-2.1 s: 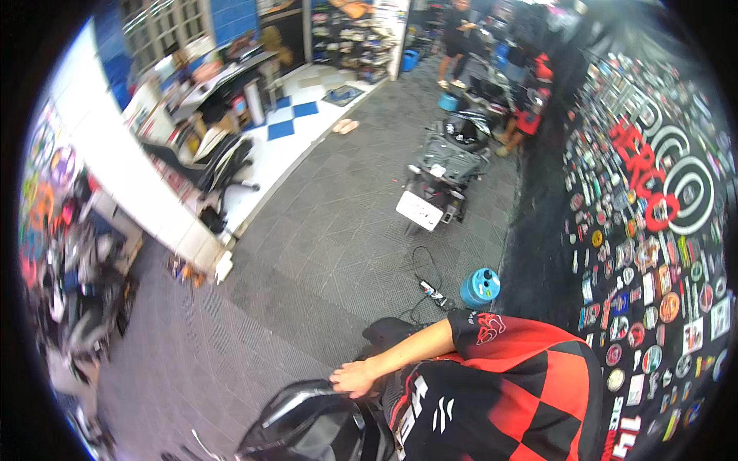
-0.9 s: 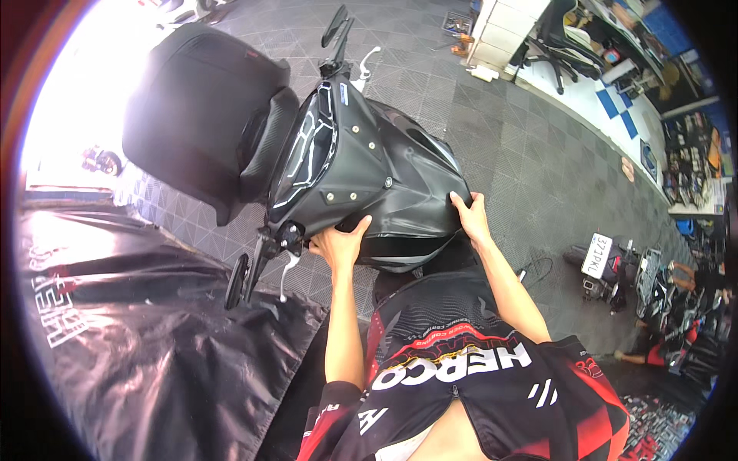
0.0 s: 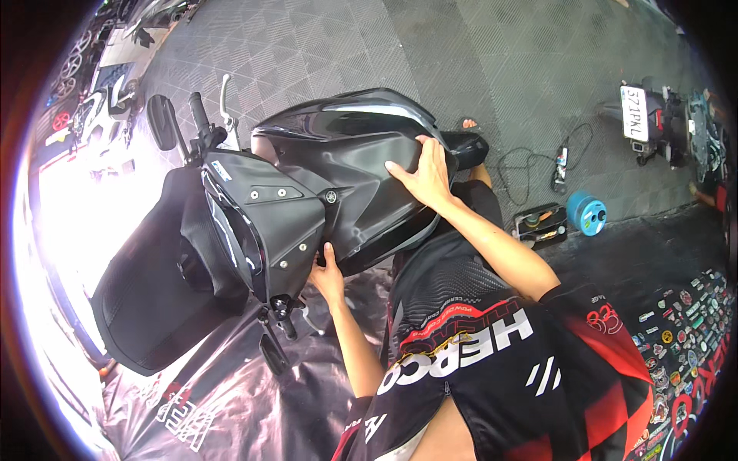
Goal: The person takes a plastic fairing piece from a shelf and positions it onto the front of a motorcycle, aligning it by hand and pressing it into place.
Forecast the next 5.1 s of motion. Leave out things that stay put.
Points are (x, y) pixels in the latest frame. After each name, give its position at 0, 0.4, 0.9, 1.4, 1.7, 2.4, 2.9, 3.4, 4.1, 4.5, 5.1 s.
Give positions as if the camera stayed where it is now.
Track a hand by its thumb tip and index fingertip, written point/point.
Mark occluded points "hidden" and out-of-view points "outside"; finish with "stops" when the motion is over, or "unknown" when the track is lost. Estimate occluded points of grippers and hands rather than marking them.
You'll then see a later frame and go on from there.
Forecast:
matte black front fairing panel: (367, 184) (360, 192) (369, 195) (368, 191) (364, 192) (361, 197) (362, 200) (355, 209) (372, 193) (366, 192) (359, 195)
left hand: (329, 244)/(318, 250) (318, 242)/(306, 246) (326, 236)/(317, 255) (328, 240)/(308, 241) (324, 244)/(310, 244) (313, 249)/(304, 250) (334, 247)/(301, 256) (345, 252)/(302, 263) (356, 231)/(324, 249) (357, 228)/(312, 243) (362, 231)/(330, 239)
right hand: (389, 167)/(421, 138) (392, 183)/(423, 153) (398, 168)/(419, 151) (397, 165)/(422, 149) (395, 175)/(422, 153) (382, 204)/(407, 156) (410, 214)/(405, 162) (405, 211)/(406, 160) (412, 182)/(428, 154) (397, 201)/(381, 156) (400, 211)/(378, 173)

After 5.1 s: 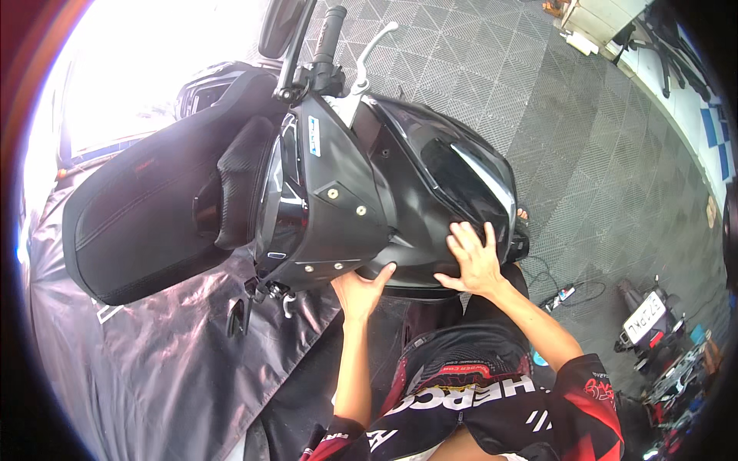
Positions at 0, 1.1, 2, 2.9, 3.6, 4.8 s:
matte black front fairing panel: (417, 236) (433, 248) (433, 240) (442, 242) (426, 240) (433, 248)
left hand: (395, 269)/(361, 249) (412, 247)/(345, 239) (408, 228)/(344, 237) (446, 159)/(389, 142) (428, 235)/(395, 230) (373, 223)/(333, 216)
right hand: (438, 276)/(450, 237) (400, 186)/(396, 151) (390, 149)/(370, 123) (523, 225)/(535, 199) (416, 213)/(406, 178) (393, 221)/(372, 184)

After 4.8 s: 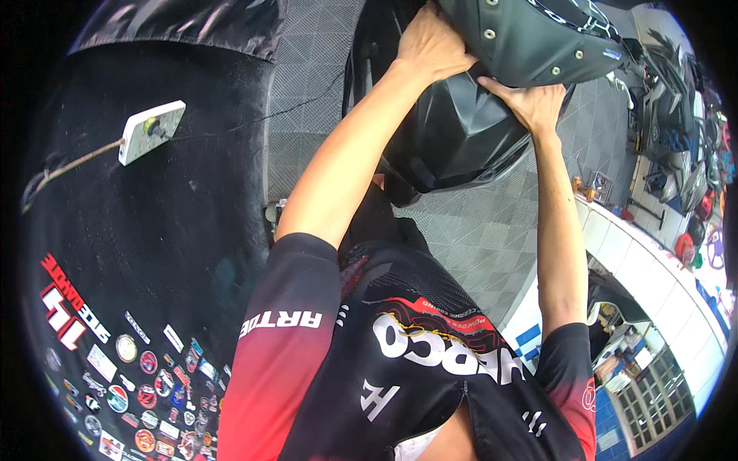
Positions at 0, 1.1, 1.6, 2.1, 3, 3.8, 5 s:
matte black front fairing panel: (459, 121) (478, 135) (421, 148) (442, 105) (453, 105) (440, 91) (455, 84)
left hand: (474, 53)/(470, 7) (477, 109)/(494, 58) (465, 168)/(499, 159) (459, 82)/(479, 76) (454, 30)/(454, 5) (439, 11)/outside (424, 10)/outside
right hand: (485, 75)/(523, 56) (423, 242)/(452, 232) (295, 294)/(291, 277) (333, 213)/(347, 210) (455, 155)/(434, 174) (451, 141)/(421, 153) (479, 122)/(486, 145)

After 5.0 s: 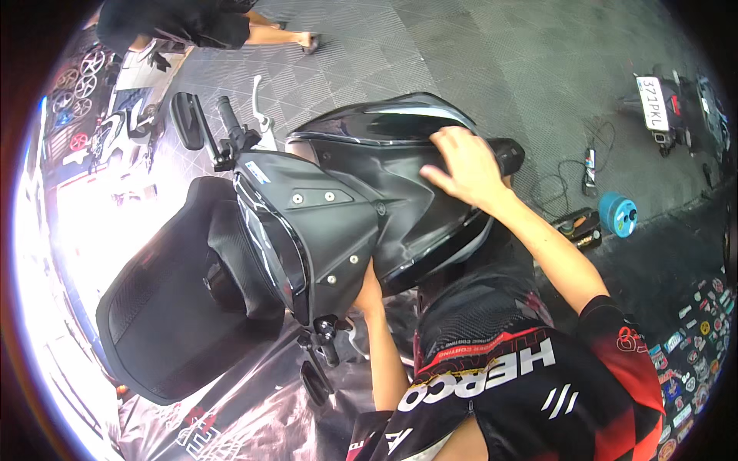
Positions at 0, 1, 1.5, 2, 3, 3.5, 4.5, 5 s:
left hand: (370, 252)/(353, 251) (395, 247)/(374, 257) (381, 226)/(351, 256) unknown
right hand: (431, 174)/(442, 149) (357, 179)/(326, 159) (358, 173)/(327, 156) (417, 182)/(383, 173) (461, 184)/(470, 171) (450, 197)/(478, 166) (459, 199)/(465, 148) (465, 193)/(456, 148)

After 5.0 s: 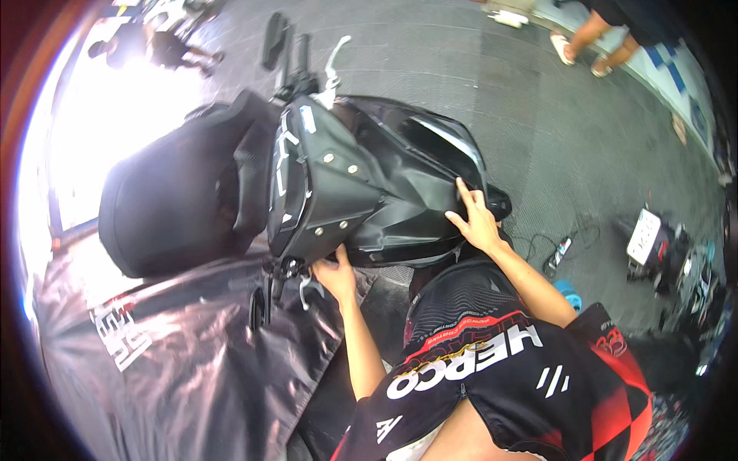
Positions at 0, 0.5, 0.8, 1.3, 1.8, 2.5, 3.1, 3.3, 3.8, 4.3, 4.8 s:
matte black front fairing panel: (413, 207) (414, 199) (419, 187) (413, 195) (414, 199) (415, 198) (425, 192) (421, 195) (408, 204) (405, 204) (423, 192)
scooter handlebar with black cowl and mirrors: (321, 187) (320, 181) (326, 161) (319, 170) (319, 170) (319, 170) (331, 173) (320, 183) (316, 175) stops
left hand: (341, 247)/(327, 247) (289, 275)/(272, 273) (301, 278)/(288, 284) (386, 264)/(366, 260) (364, 214)/(338, 215) (375, 291)/(359, 289) (292, 268)/(272, 259) (302, 287)/(283, 285) (369, 221)/(333, 216) (359, 220)/(332, 216) (404, 138)/(370, 126)
right hand: (450, 214)/(462, 178) (451, 221)/(464, 174) (451, 220)/(465, 169) (450, 223)/(464, 169) (445, 222)/(465, 170) (438, 223)/(460, 178) (444, 222)/(469, 174) (447, 224)/(471, 178) (440, 225)/(456, 180) stops

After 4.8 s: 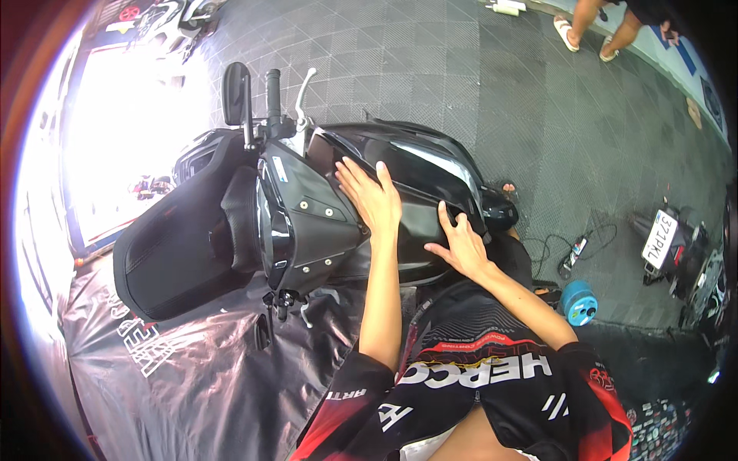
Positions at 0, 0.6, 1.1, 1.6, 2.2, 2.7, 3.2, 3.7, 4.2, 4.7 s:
matte black front fairing panel: (409, 221) (411, 224) (412, 233) (411, 227) (400, 228) (398, 226) (385, 211) (371, 195) (388, 220) (381, 217)
left hand: (383, 169)/(348, 161) (372, 173)/(344, 162) (371, 176)/(344, 164) (390, 200)/(358, 185) (431, 228)/(374, 201) (428, 224)/(368, 200) unknown
right hand: (429, 249)/(442, 203) (438, 256)/(442, 210) (442, 263)/(441, 218) (448, 260)/(443, 220) (452, 259)/(447, 220) (447, 256)/(442, 219) (398, 287)/(409, 280) (374, 243)/(386, 238) (415, 259)/(404, 225) (409, 259)/(395, 223)

